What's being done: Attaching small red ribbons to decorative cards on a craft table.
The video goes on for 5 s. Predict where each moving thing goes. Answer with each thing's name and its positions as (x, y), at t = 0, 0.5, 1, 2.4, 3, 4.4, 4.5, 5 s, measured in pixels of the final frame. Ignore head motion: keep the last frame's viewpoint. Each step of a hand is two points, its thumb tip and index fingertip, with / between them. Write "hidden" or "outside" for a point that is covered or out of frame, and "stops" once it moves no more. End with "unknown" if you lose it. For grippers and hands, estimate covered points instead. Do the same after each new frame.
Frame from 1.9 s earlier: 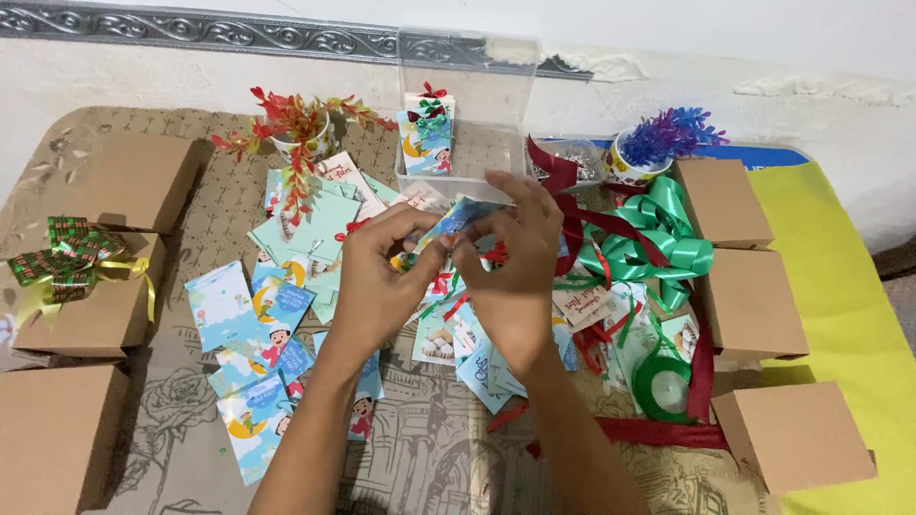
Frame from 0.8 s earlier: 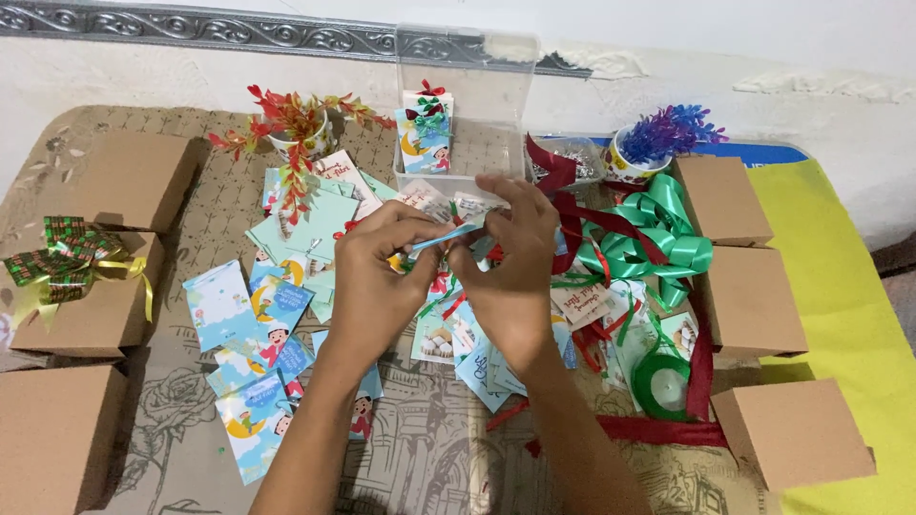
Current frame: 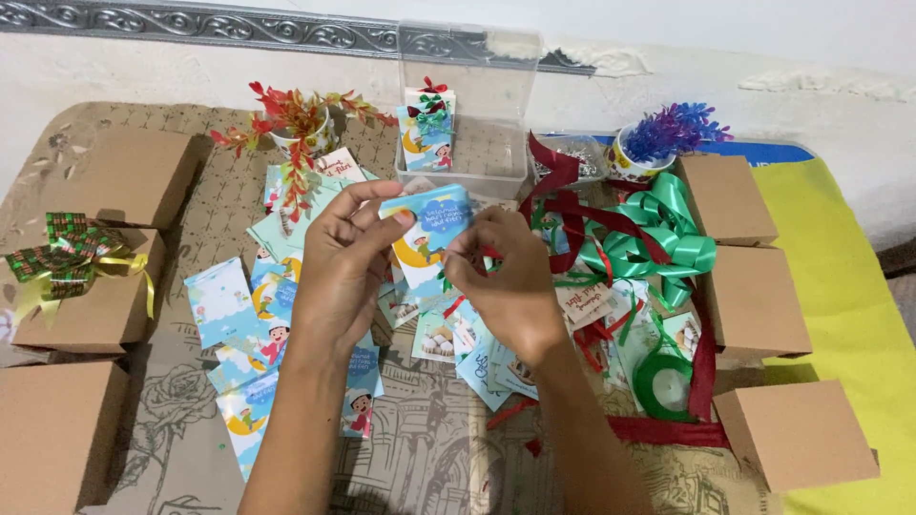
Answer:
blue envelope with moon and child illustration: (429, 240) (421, 248) (411, 244) (475, 244) (454, 256) (481, 281) stops
blue envelope with moon illustration and rounded flap: (270, 315) (270, 315) (270, 315) (270, 315) hidden (292, 312) (291, 314) (341, 245)
left hand: (405, 219)/(400, 191) (403, 206)/(399, 177) (408, 223)/(398, 184) (387, 244)/(379, 216) (317, 252)/(303, 234) (269, 295)/(256, 269) (277, 300)/(264, 281) (322, 230)/(307, 218)
right hand: (454, 254)/(455, 270) (445, 260)/(449, 276) (445, 260)/(446, 274) (498, 248)/(513, 264) (422, 305)/(432, 308) (444, 293)/(454, 296) (444, 292)/(453, 297) (436, 275)/(436, 282)

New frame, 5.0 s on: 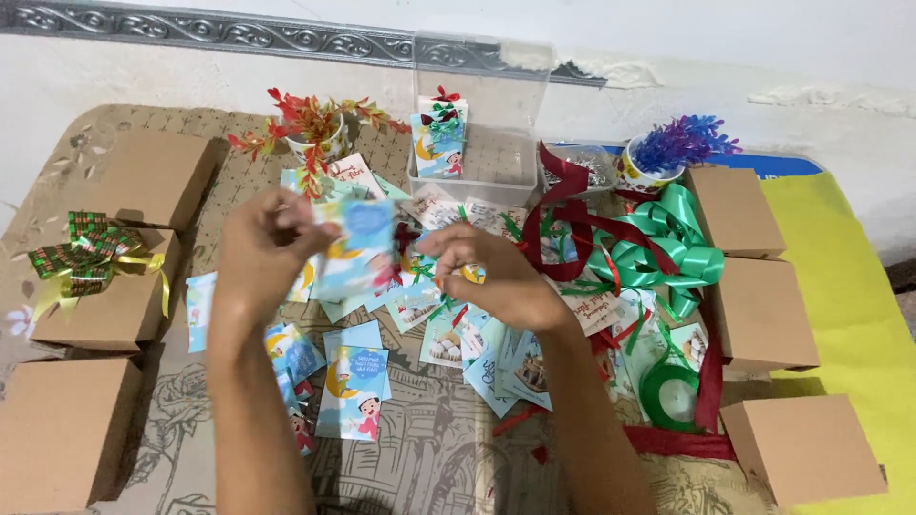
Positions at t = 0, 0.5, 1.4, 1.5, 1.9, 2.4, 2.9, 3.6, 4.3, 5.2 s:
blue envelope with moon illustration and rounded flap: (353, 249) (456, 239) (472, 221) (473, 220) (483, 222) (485, 217) (494, 220) (496, 223) (494, 225) (475, 243)
left hand: (334, 233)/(320, 221) (444, 250)/(462, 215) (455, 247)/(447, 189) (456, 247)/(444, 186) (464, 249)/(459, 182) (459, 250)/(458, 188) (465, 258)/(490, 198) (473, 258)/(496, 207) (471, 256)/(483, 200) (459, 259)/(467, 196)
right hand: (445, 280)/(445, 286) (476, 238)/(473, 244) (484, 239)/(479, 244) (485, 241)/(481, 245) (482, 240)/(481, 244) (481, 231)/(476, 235) (486, 227)/(482, 233) (485, 232)/(481, 234) (479, 236)/(479, 213) (471, 256)/(471, 257)

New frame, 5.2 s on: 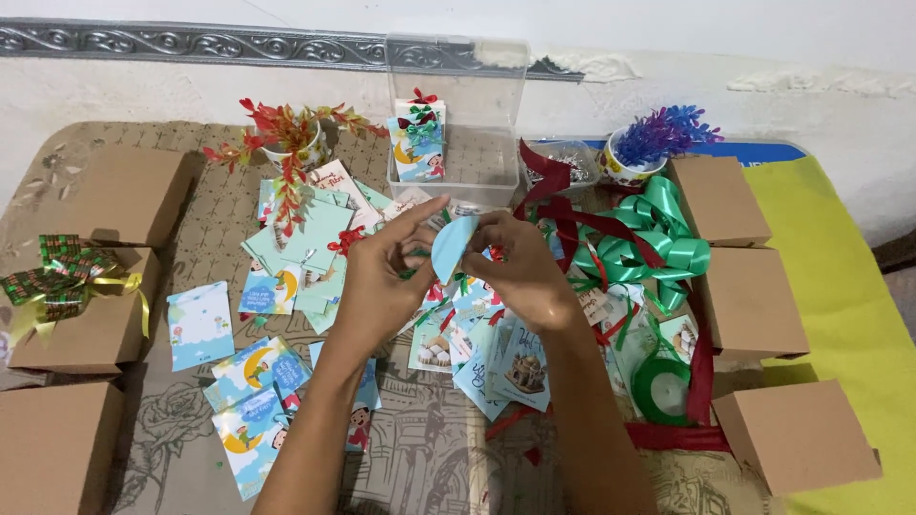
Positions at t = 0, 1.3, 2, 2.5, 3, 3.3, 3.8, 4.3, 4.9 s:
blue envelope with moon illustration and rounded flap: (454, 248) (446, 245) (444, 242) (443, 235) (464, 219) (451, 219) (436, 214) stops
left hand: (443, 263)/(446, 199) (433, 257)/(440, 212) (433, 246)/(437, 218) (437, 242)/(443, 220) (465, 268)/(471, 230) (455, 251)/(455, 228) (437, 235)/(423, 214) (438, 236)/(444, 224) (443, 234)/(446, 234)
right hand: (455, 260)/(455, 260) (459, 256)/(460, 264) (465, 253)/(463, 256) (464, 246)/(465, 249) (483, 229)/(485, 241) (477, 231)/(469, 233) (465, 228)/(460, 230) (459, 234)/(453, 238) (458, 239)/(455, 243)

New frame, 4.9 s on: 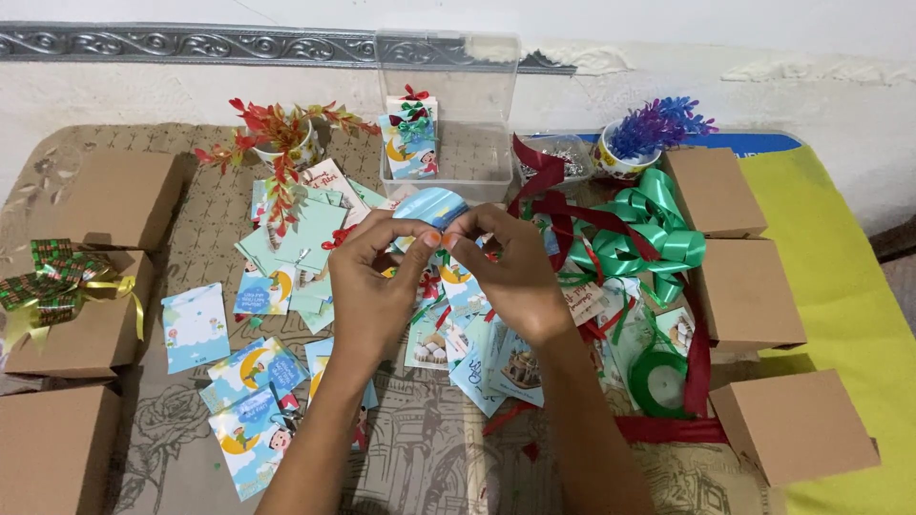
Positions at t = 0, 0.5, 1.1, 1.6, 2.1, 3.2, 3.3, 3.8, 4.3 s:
left hand: (434, 231)/(437, 231) (440, 239)/(445, 238) (437, 235)/(440, 234) (429, 233)/(437, 234) (432, 236)/(436, 236) (425, 233)/(434, 240) (427, 231)/(433, 238) (432, 240)/(400, 190) (434, 246)/(429, 221)
right hand: (450, 236)/(447, 240) (457, 241)/(448, 254) (452, 250)/(446, 261) (452, 244)/(446, 251) (450, 243)/(445, 245) (455, 244)/(445, 258) (452, 243)/(442, 252) (458, 240)/(453, 247) (453, 240)/(449, 250)

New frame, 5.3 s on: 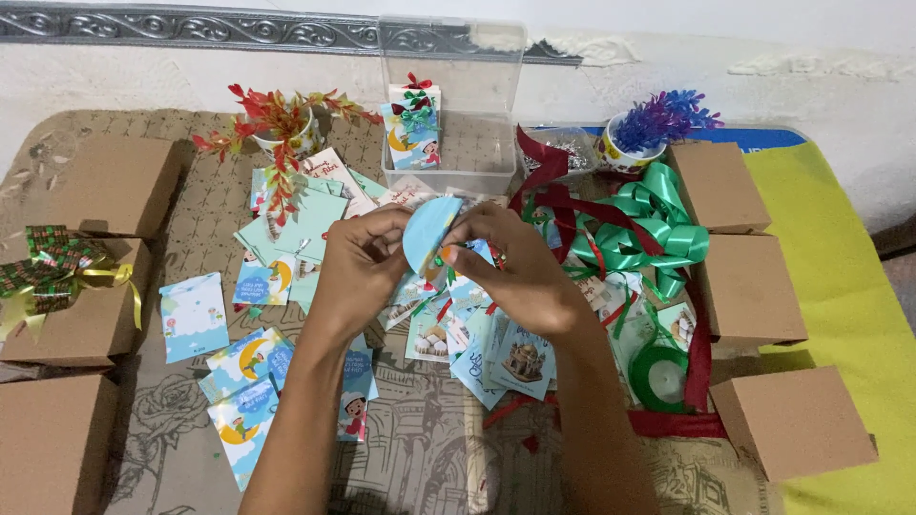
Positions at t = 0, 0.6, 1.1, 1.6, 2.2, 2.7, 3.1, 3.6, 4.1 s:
blue envelope with moon illustration and rounded flap: (429, 239) (434, 235) (426, 242) (425, 248) (429, 233) (437, 227) stops
small green ribbon bow: (437, 263) (445, 248) (438, 254) (431, 260) (430, 240) (434, 220) (437, 217) (444, 220) (447, 219)
left hand: (429, 241)/(445, 231) (433, 241)/(446, 232) (424, 245)/(440, 236) (420, 241)/(430, 227) (416, 224)/(417, 214) (439, 231)/(435, 210) (436, 229)/(431, 209) (445, 233)/(439, 207) (444, 235)/(442, 209)
right hand: (446, 241)/(440, 245) (454, 248)/(448, 239) (451, 238)/(445, 225) (444, 245)/(432, 244) (444, 230)/(436, 224) (452, 218)/(441, 210) (450, 217)/(446, 207) (456, 214)/(457, 201) (459, 215)/(459, 206)

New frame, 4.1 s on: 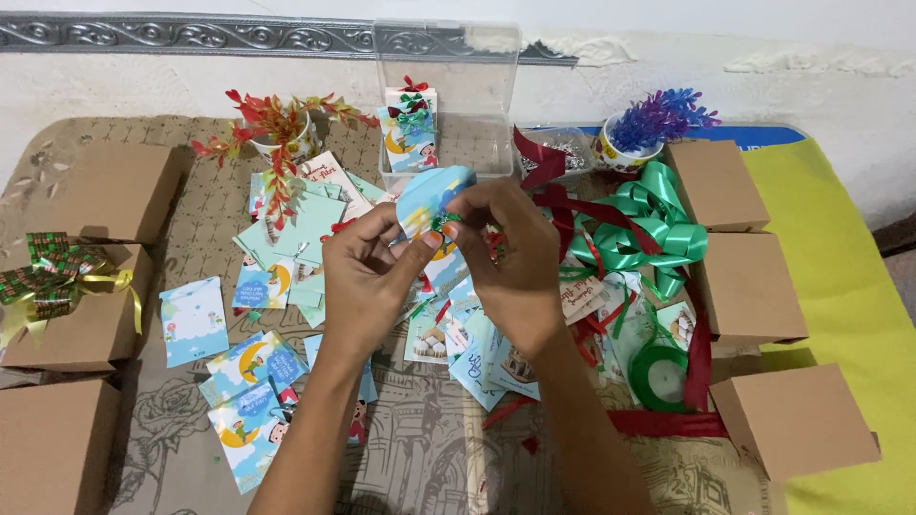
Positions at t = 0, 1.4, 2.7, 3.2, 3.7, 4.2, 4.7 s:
blue envelope with moon illustration and rounded flap: (437, 226) (429, 224) (435, 230) (442, 234) (460, 247) (456, 245) (449, 243)
left hand: (439, 237)/(437, 212) (426, 223)/(419, 206) (430, 233)/(422, 217) (426, 236)/(419, 220) (428, 243)/(425, 218) (435, 238)/(431, 209) (426, 225)/(415, 201)
right hand: (453, 217)/(453, 209) (455, 219)/(449, 209) (457, 222)/(455, 228) (474, 225)/(479, 221) (453, 240)/(451, 222) (454, 233)/(439, 212) (444, 231)/(436, 211)

